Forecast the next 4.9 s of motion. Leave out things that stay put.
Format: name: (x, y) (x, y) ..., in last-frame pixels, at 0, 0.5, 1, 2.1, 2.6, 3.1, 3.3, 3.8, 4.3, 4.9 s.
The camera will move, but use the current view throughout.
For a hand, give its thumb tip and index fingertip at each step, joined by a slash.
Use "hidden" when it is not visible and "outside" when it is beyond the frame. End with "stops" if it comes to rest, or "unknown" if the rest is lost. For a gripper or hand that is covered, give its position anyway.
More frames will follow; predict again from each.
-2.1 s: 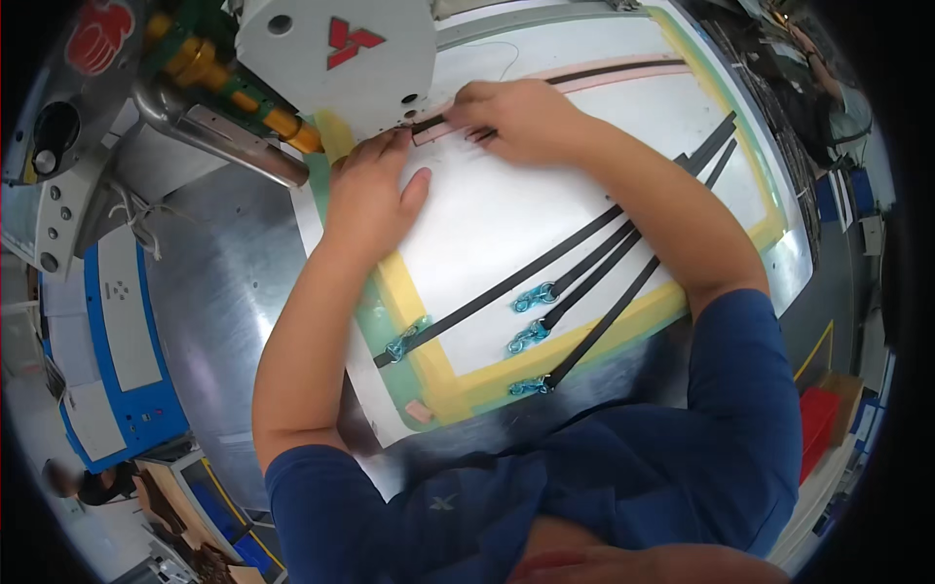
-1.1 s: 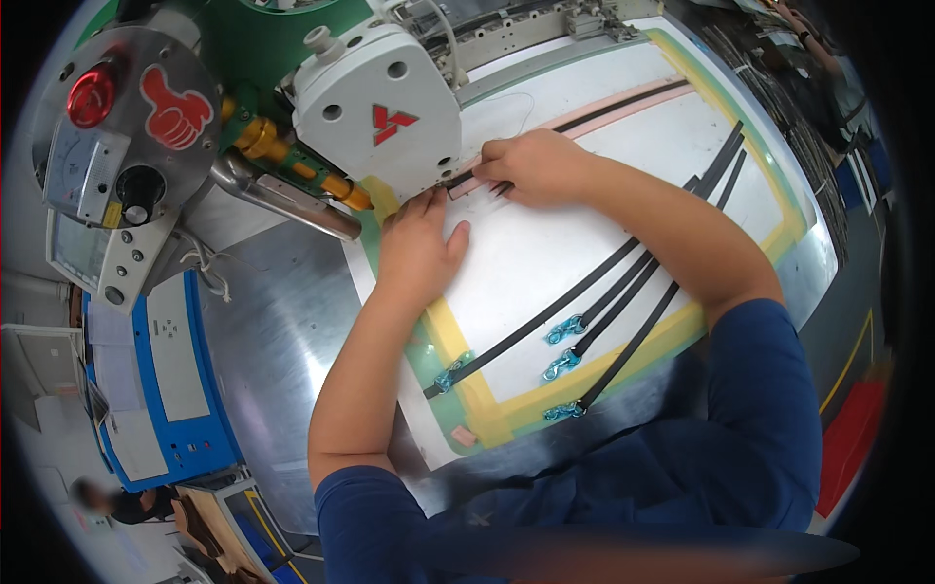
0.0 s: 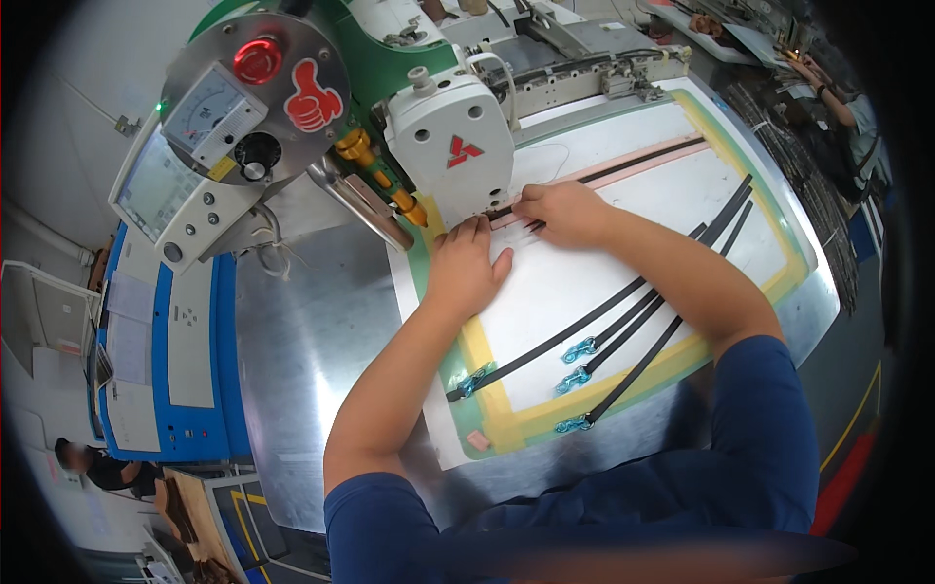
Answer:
black strap with blue-wrapped clasp: (592, 178) (595, 177) (553, 193) (529, 208) (511, 218) (486, 227) (466, 236) (434, 245) (411, 256) (385, 269)
small black thread snips: (536, 225) (548, 219) (575, 206) (601, 204) (578, 217) hidden hidden hidden hidden (563, 225)
left hand: (507, 253)/(483, 218) (509, 253)/(483, 220) (502, 258)/(482, 223) (489, 269)/(466, 240) (498, 263)/(476, 241) (498, 257)/(478, 239) (496, 261)/(473, 242) (500, 261)/(473, 244) (497, 265)/(472, 244) (501, 264)/(478, 239)
right hand: (537, 225)/(526, 216) (555, 220)/(539, 207) (578, 211)/(567, 200) (601, 205)/(584, 191) (579, 219)/(563, 206) (576, 220)/(559, 205) (592, 213)/(575, 199) (597, 207)/(581, 196) (569, 220)/(551, 207) (561, 227)/(545, 217)

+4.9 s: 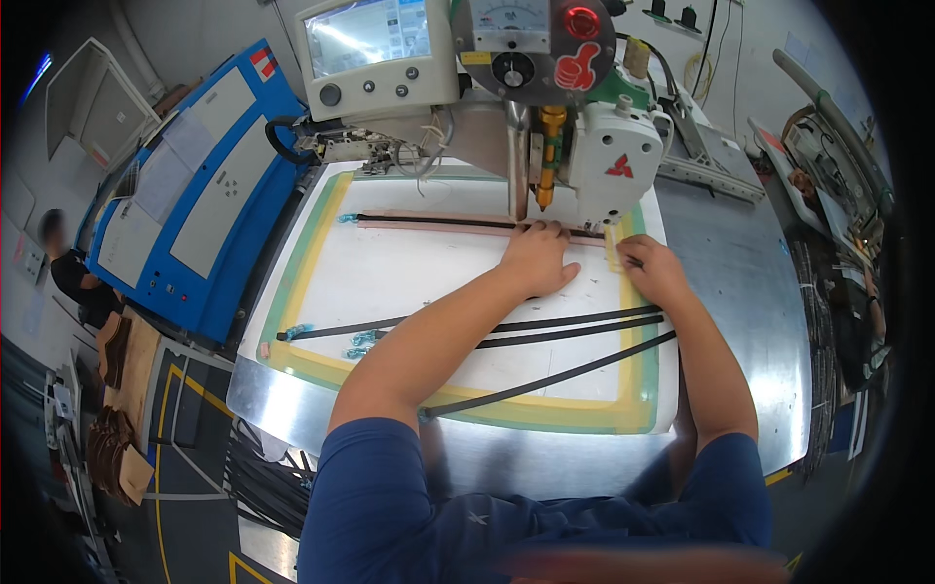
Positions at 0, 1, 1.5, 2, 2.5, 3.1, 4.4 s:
black strap with blue-wrapped clasp: (475, 223) (470, 222) (450, 223) (401, 270) (383, 303) (400, 299) hidden
black strap with blue-wrapped clasp: (552, 380) (552, 380) (552, 380) (552, 380) (552, 380) (552, 380) (561, 351)
small black thread snips: (631, 261) (620, 265) (612, 264) (597, 254) (569, 244) (653, 264) hidden
left hand: (573, 267)/(562, 239) (458, 245)/(452, 222) (340, 209)/(325, 216) (249, 293)/(251, 314) (233, 331)/(240, 337) (422, 296)/(421, 285) (443, 386)/(449, 357)
right hand: (629, 262)/(620, 249) (617, 264)/(609, 247) (610, 270)/(602, 254) (599, 268)/(598, 251) (581, 258)/(574, 247) (644, 265)/(647, 256) unknown

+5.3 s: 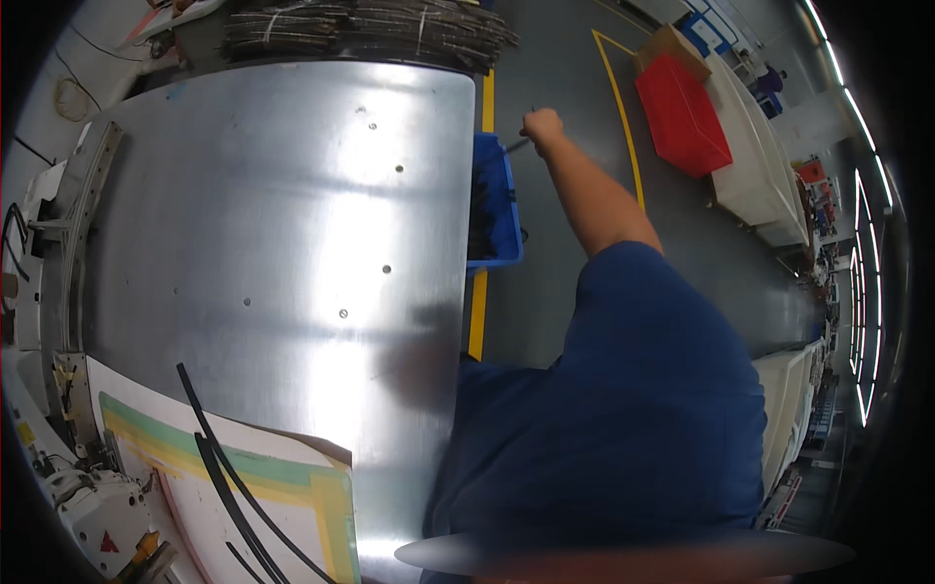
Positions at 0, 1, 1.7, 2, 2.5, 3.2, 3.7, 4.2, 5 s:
black strap with blue-wrapped clasp: (241, 489) (268, 461) (265, 433) (280, 429) (252, 400) (214, 494) (185, 433) (179, 426) (161, 417)
black strap with blue-wrapped clasp: (248, 569) (248, 569) (248, 569) (248, 569) (285, 567) (280, 522) stops
small black thread snips: hidden (254, 387) (294, 518) (309, 533) (278, 556) outside (208, 547) (190, 516) (185, 507)
left hand: outside outside (292, 541)/(281, 546) (308, 552)/(291, 558) outside outside/(228, 582) (224, 533)/(175, 517) (222, 541)/(183, 532) (197, 545)/(185, 532)
right hand: (524, 118)/(527, 127) (248, 395)/(235, 399) (285, 513)/(274, 515) (298, 527)/(290, 528) (264, 514)/(244, 513) outside (204, 524)/(200, 527) (191, 512)/(189, 521) (179, 500)/(178, 514)

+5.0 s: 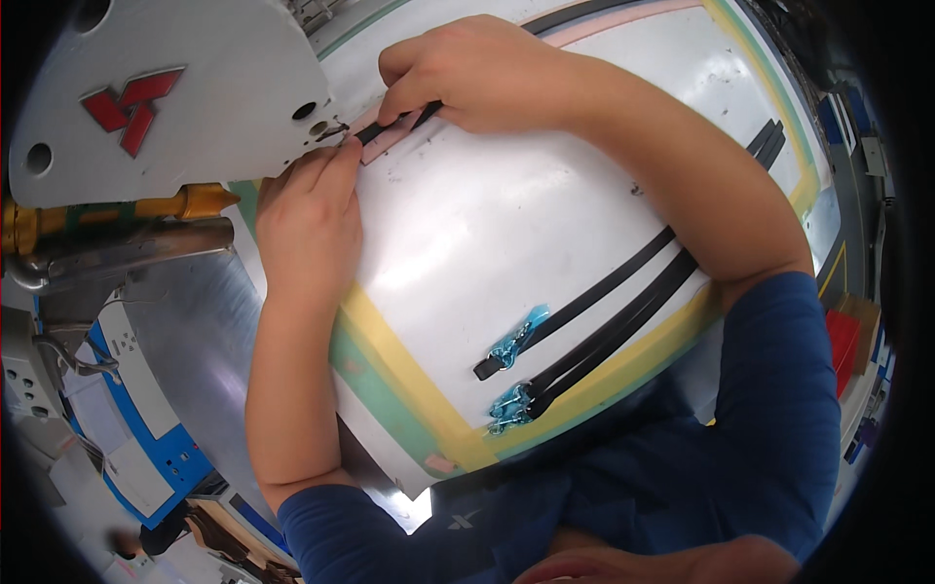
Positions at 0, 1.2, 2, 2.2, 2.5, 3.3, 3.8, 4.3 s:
black strap with blue-wrapped clasp: (504, 41) (490, 42) (524, 33) (518, 42) (522, 37) (516, 44) stops
small black thread snips: (428, 114) hidden hidden hidden hidden (416, 126) (410, 142) (405, 146)
left hand: (337, 171)/(355, 139) (371, 178)/(366, 134) (363, 184)/(352, 139) (361, 183)/(350, 136) (375, 166)/(362, 122) (379, 183)/(344, 145) stops
right hand: (436, 100)/(396, 110) (418, 85)/(420, 42) outside outside (704, 10)/outside (429, 125)/(415, 117) (426, 137)/(410, 126) (426, 139)/(408, 126)

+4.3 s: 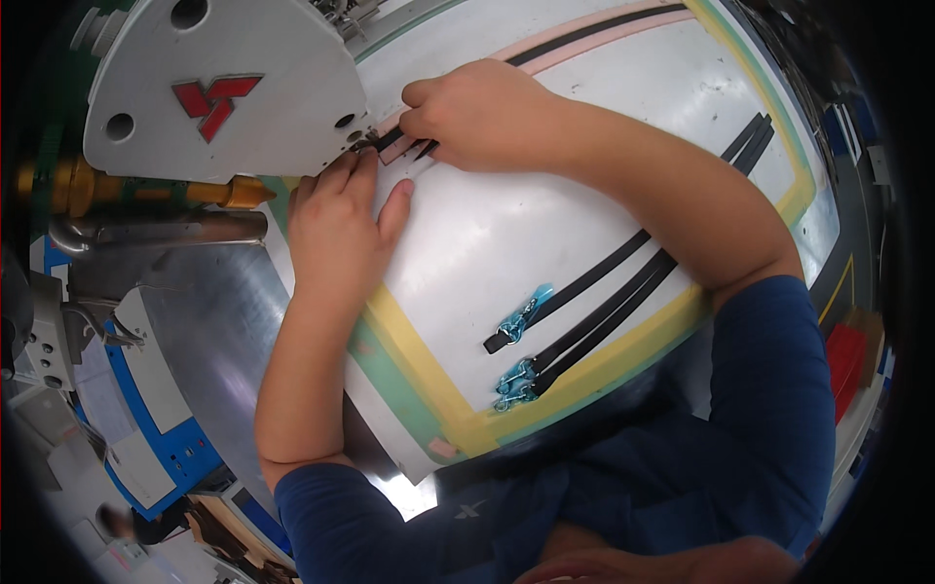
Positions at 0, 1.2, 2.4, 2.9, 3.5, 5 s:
black strap with blue-wrapped clasp: (514, 61) (516, 59) (530, 49) (519, 47) (482, 72) (376, 143)
small black thread snips: (424, 150) (434, 142) (482, 96) (479, 100) (512, 81) (563, 60)
left hand: (397, 185)/(367, 152) (407, 183)/(375, 147) (399, 174)/(378, 140) (435, 166)/(391, 130) (447, 175)/(386, 137) (455, 173)/(393, 133)
right hand: (442, 144)/(427, 133) (454, 125)/(435, 126) (502, 85)/(468, 84) (500, 91)/(468, 94) (534, 73)/(500, 74) (570, 59)/(544, 51)

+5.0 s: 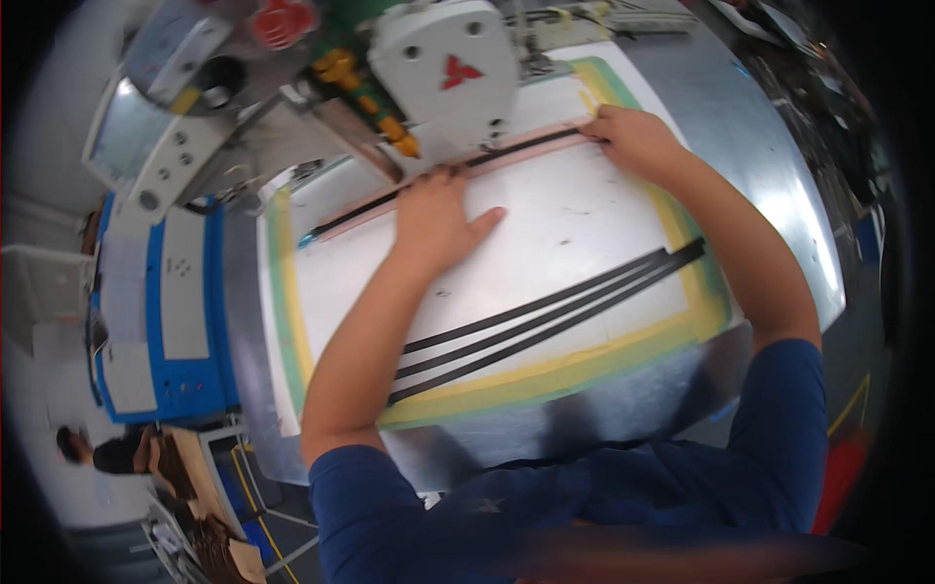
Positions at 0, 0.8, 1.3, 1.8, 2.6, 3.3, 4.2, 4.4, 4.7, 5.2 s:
black strap with blue-wrapped clasp: (446, 172) (439, 176) (438, 172) (436, 174) (486, 154) (474, 159) (534, 135) (559, 132) (598, 119) (648, 107)
black strap with blue-wrapped clasp: (504, 317) (504, 317) (504, 317) (504, 317) (504, 317) (504, 317) (504, 317) (504, 317) (672, 269) (701, 242)
small black thread snips: (602, 142) (591, 148) (585, 152) (596, 161) (630, 134) hidden (677, 128) hidden hidden hidden
left hand: (495, 209)/(460, 169) (546, 198)/(506, 169) (548, 190)/(515, 145) (562, 194)/(534, 146) (360, 242)/(341, 217) (353, 238)/(330, 218) (429, 216)/(400, 186) (473, 207)/(448, 175) (536, 190)/(514, 161) (587, 167)/(558, 124)
right hand: (607, 142)/(589, 132) (602, 154)/(582, 140) (595, 155)/(575, 142) (607, 158)/(575, 143) (646, 142)/(621, 119) (628, 126)/(617, 106) (679, 134)/(662, 108) (688, 149)/(684, 126) (713, 288)/(699, 255) (618, 127)/(620, 125)

